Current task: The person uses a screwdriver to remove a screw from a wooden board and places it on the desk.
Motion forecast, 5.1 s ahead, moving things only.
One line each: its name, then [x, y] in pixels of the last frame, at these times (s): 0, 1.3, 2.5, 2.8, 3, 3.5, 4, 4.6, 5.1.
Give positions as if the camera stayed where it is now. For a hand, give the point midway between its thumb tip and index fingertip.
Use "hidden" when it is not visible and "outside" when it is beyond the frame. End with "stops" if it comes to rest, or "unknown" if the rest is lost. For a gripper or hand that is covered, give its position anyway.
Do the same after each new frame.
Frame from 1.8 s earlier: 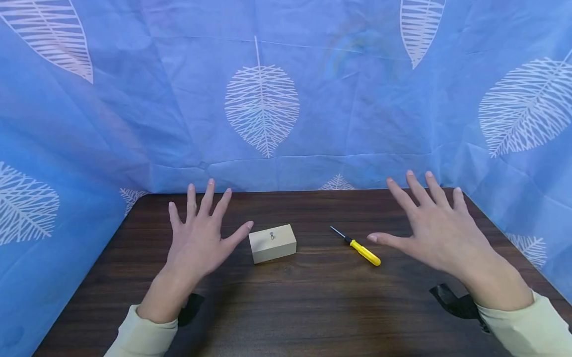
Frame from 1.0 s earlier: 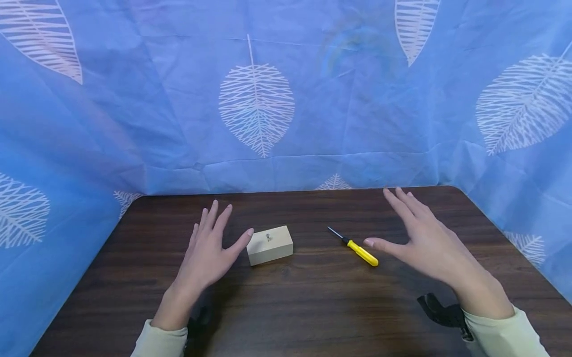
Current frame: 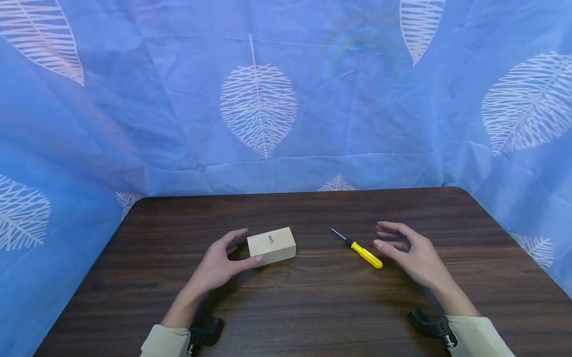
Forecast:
yellow-handled screwdriver: [358, 249] [357, 246] [344, 217] [324, 208] [303, 204] [277, 207] [271, 211] stops
right hand: [384, 231] [369, 249] [353, 215] [334, 202] [311, 198] [282, 204] [273, 208] [273, 211] [268, 212]

